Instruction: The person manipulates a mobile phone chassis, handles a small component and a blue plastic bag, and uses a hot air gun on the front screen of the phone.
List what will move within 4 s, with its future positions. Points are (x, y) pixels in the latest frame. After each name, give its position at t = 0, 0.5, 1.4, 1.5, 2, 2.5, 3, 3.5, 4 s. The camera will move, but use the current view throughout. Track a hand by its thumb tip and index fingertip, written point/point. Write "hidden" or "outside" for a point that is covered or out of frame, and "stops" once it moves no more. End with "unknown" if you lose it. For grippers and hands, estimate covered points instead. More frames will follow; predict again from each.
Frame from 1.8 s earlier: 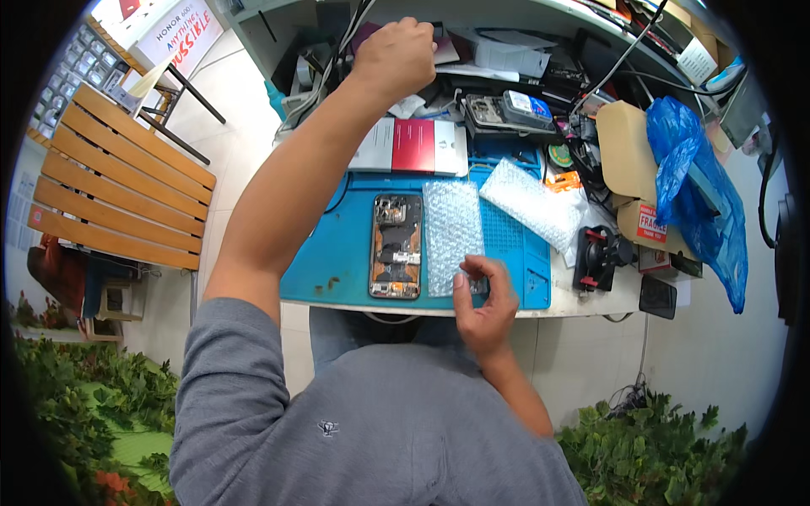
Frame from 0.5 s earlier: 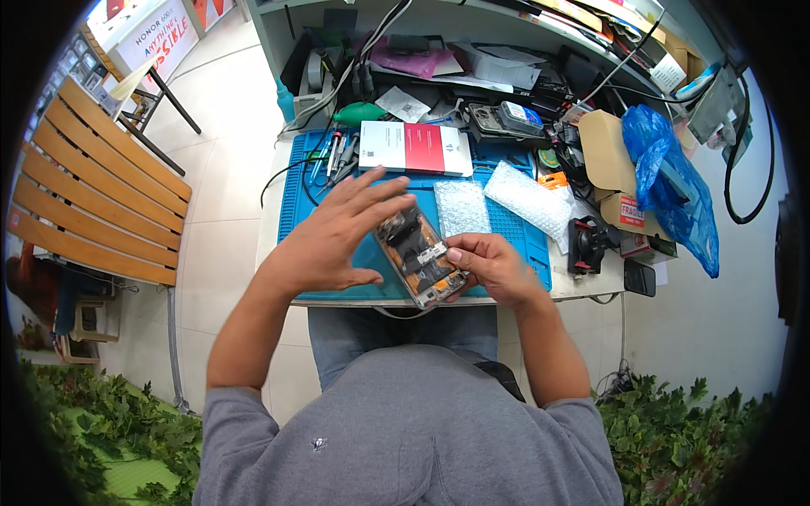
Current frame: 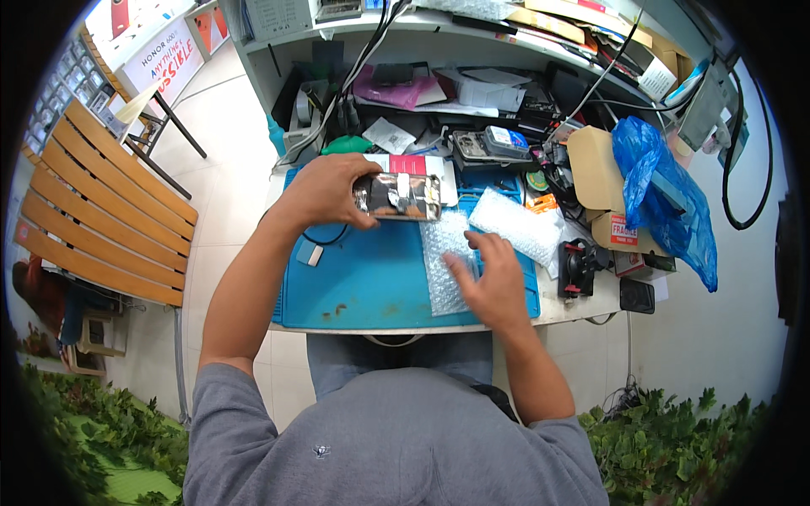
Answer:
clear bubble wrap sleeve: (447, 261) (453, 246) (494, 225) (494, 224) (508, 225) stops
left hand: (369, 224)/(379, 176) (375, 212)/(382, 163) (383, 215)/(386, 161) (382, 214)/(387, 162) (379, 217)/(382, 167) (368, 210)/(372, 160) (362, 202)/(364, 155) (368, 199)/(368, 162) (357, 186)/(353, 172)
right hand: (445, 261)/(470, 236) (444, 283)/(465, 245) (477, 264)/(499, 233) (473, 267)/(492, 236) (449, 295)/(462, 271) (470, 308)/(479, 294) (627, 296)/(646, 302) (432, 331)/(447, 318) (383, 314)/(392, 302)

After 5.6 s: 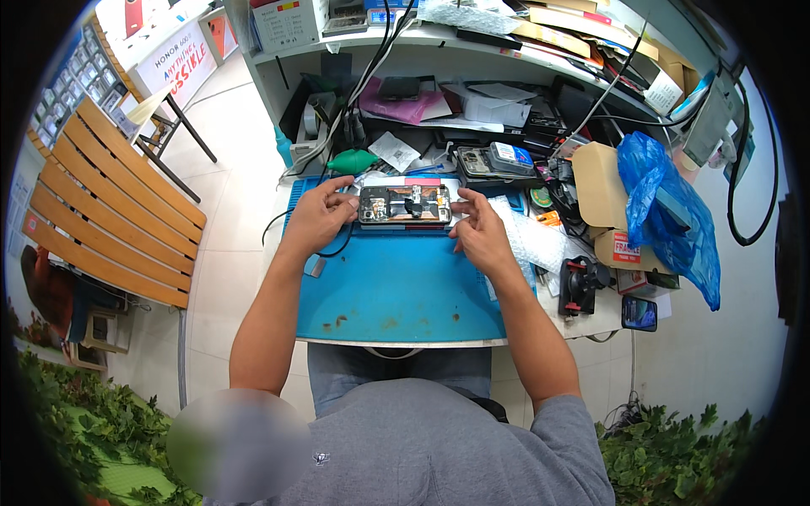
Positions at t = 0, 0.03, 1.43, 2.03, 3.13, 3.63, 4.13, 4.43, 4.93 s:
opened smartphone chassis: (405, 205) (405, 205) (404, 199) (397, 208) (377, 280) (373, 282) (380, 282) stops
left hand: (355, 200)/(351, 181) (356, 200)/(352, 181) (355, 199)/(351, 183) (357, 195)/(359, 183) (362, 318)/(348, 247) (361, 318)/(350, 254) (362, 316)/(353, 256) stops
right hand: (461, 224)/(458, 193) (461, 224)/(459, 193) (454, 217)/(455, 193) (427, 232)/(425, 213) (413, 301)/(410, 283) (402, 288)/(405, 281) (407, 239)/(411, 235) (422, 217)/(425, 211) (432, 220)/(438, 218)

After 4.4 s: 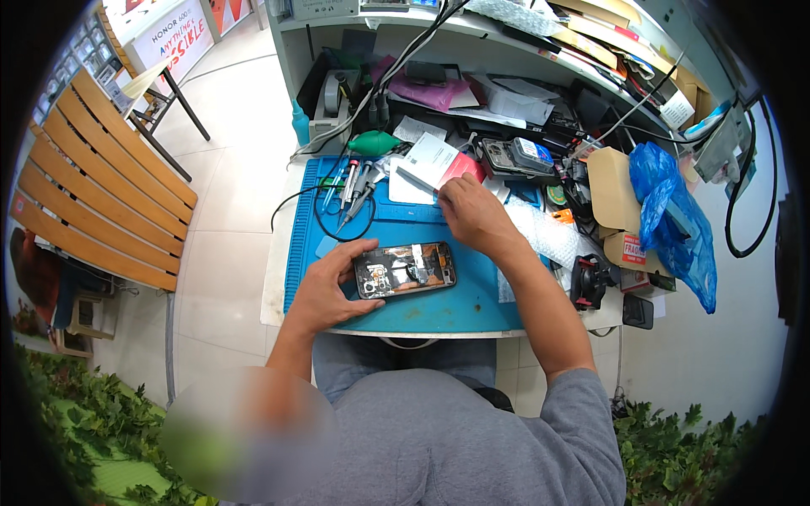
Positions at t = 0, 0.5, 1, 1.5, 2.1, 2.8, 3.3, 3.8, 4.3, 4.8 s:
blue plastic bag with contents: (671, 218) (671, 218) (671, 218) (671, 218) (671, 218) (671, 218) (671, 218) (671, 218) (671, 218) (656, 208)
left hand: (381, 304)/(375, 243) (381, 305)/(376, 244) (382, 305)/(371, 243) (383, 304)/(370, 242) (377, 232)/(376, 214) (370, 237)/(364, 231) (358, 289)/(352, 295) (364, 299)/(353, 301) (371, 287)/(364, 282) (607, 224)/(618, 175)
right hand: (442, 205)/(446, 199) (452, 209)/(457, 207) (434, 305)/(438, 278) (431, 293)/(432, 276) (433, 279)/(432, 274) (409, 304)/(435, 249) (438, 303)/(419, 255) (511, 307)/(515, 262) (699, 260)/(735, 270) (708, 251)/(715, 265)

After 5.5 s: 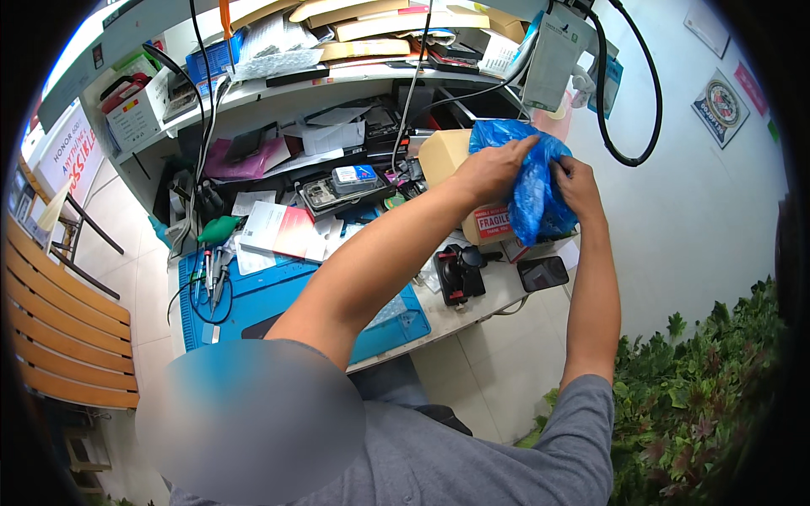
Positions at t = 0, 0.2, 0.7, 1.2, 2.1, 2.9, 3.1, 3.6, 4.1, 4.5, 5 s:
blue plastic bag with contents: (532, 180) (538, 167) (587, 174) (583, 179) (540, 150) (463, 155) (456, 146) (358, 189) (317, 202) (345, 204) (318, 183)
left hand: (515, 186)/(532, 142) (524, 180)/(544, 144) (592, 165)/(589, 156) (554, 165)/(520, 135) (531, 218)/(524, 136) (409, 196)/(405, 151) (414, 234)/(409, 155) (345, 197)/(362, 166) (272, 183)/(317, 164) (301, 168)/(346, 167) (284, 156)/(314, 143)
right hand: (551, 161)/(557, 171) (545, 171)/(546, 173) (531, 160)/(561, 139) (622, 145)/(625, 134) (545, 92)/(561, 78) (547, 164)/(503, 156) (563, 139)/(511, 124) (398, 108)/(395, 119) (366, 138)/(341, 141) (365, 155)/(354, 158) (355, 170)/(388, 153)

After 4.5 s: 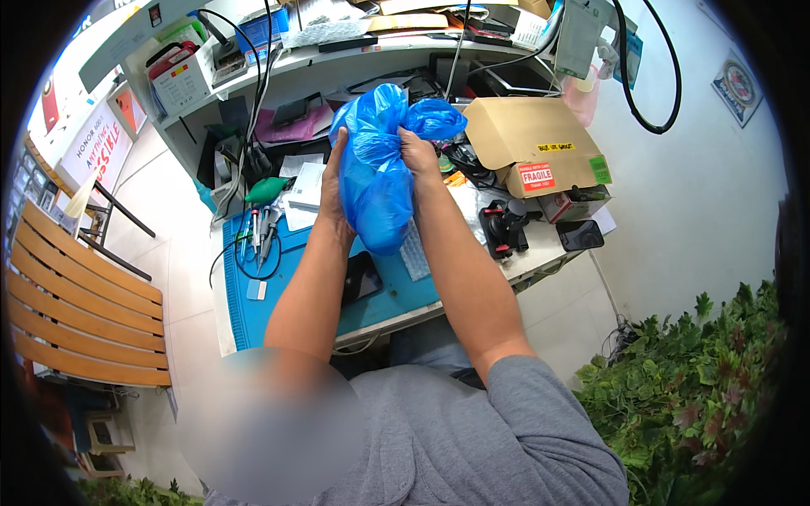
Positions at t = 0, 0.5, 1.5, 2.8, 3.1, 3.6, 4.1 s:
blue plastic bag with contents: (377, 164) (352, 145) (384, 70) (391, 75) stops
cardboard box with fragile sticker: (535, 143) (535, 143) (535, 143) (527, 140) (533, 123) (539, 134) (509, 179)
left hand: (338, 128)/(377, 129) (317, 122)/(346, 110) (383, 73)/(368, 82) (497, 130)/(461, 123) (497, 109)/(476, 109) (468, 102)/(478, 117) (411, 85)/(438, 105)
right hand: (392, 122)/(381, 126) (386, 130)/(414, 117) (566, 209)/(554, 209) (526, 152)/(522, 152) (554, 144)/(530, 144) (649, 196)/(602, 174) (659, 205)/(621, 172)

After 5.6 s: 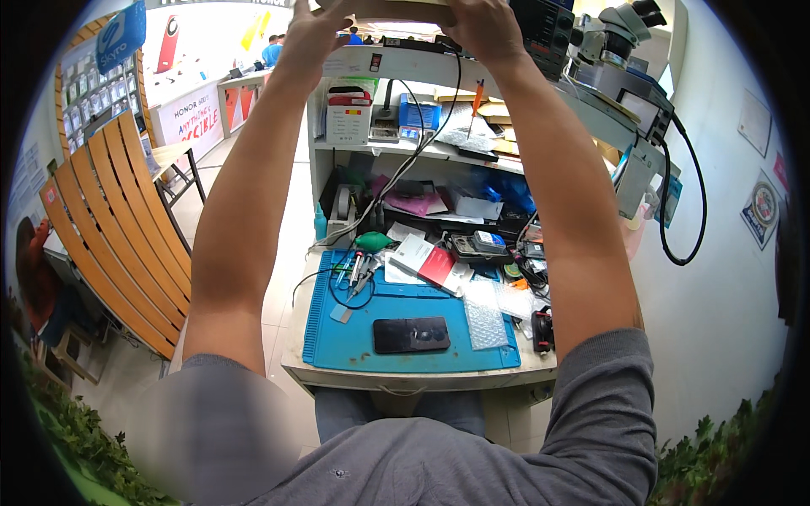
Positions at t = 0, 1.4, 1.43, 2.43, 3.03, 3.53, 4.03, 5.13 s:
small white card with brown marks: hidden (587, 239) (587, 239) (587, 244) (564, 264) (543, 283) stops
left hand: outside (481, 293)/(498, 267) (494, 289)/(511, 266) (564, 249)/(568, 240) (541, 246)/(553, 250) (582, 253)/(585, 244) (585, 257)/(578, 242) (573, 251)/(572, 242)
right hand: (451, 22)/outside (621, 285)/(619, 281) (619, 284)/(617, 280) (623, 323)/(623, 321) (632, 332)/(631, 333) (627, 325)/(625, 327) stops

